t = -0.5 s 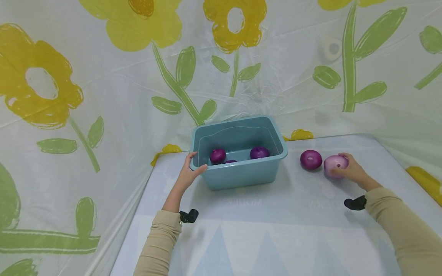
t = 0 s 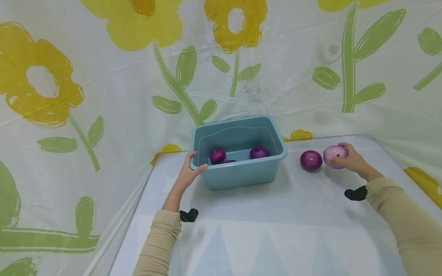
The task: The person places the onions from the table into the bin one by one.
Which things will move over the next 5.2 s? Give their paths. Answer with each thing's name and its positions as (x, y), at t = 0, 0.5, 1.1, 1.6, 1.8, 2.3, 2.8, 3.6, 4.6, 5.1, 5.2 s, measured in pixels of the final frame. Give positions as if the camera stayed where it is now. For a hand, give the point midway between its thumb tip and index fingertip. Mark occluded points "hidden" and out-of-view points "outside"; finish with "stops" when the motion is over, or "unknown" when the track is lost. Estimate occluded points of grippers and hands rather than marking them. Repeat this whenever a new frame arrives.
pale pink-purple onion: (335, 156) (326, 143) (313, 127) (296, 120) (289, 119) (269, 121) (254, 125) (234, 155) stops
right hand: (336, 151) (327, 136) (312, 121) (294, 114) (287, 114) (267, 116) (250, 119) (254, 119) (302, 126) (308, 138) (309, 140)

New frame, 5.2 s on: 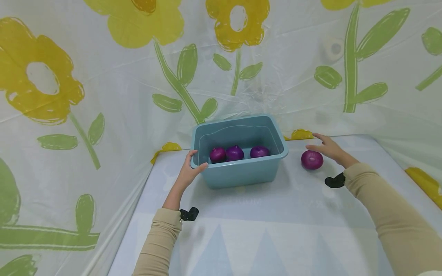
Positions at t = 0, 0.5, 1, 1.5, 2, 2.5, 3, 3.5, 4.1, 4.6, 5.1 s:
dark purple onion: (311, 159) (311, 160) (310, 160) (309, 164) (311, 161) (311, 148) (307, 133) (297, 123) (277, 122) (262, 125) (248, 138)
right hand: (310, 140) (307, 152) (306, 158) (306, 163) (308, 160) (309, 146) (304, 131) (295, 120) (275, 119) (259, 122) (249, 127)

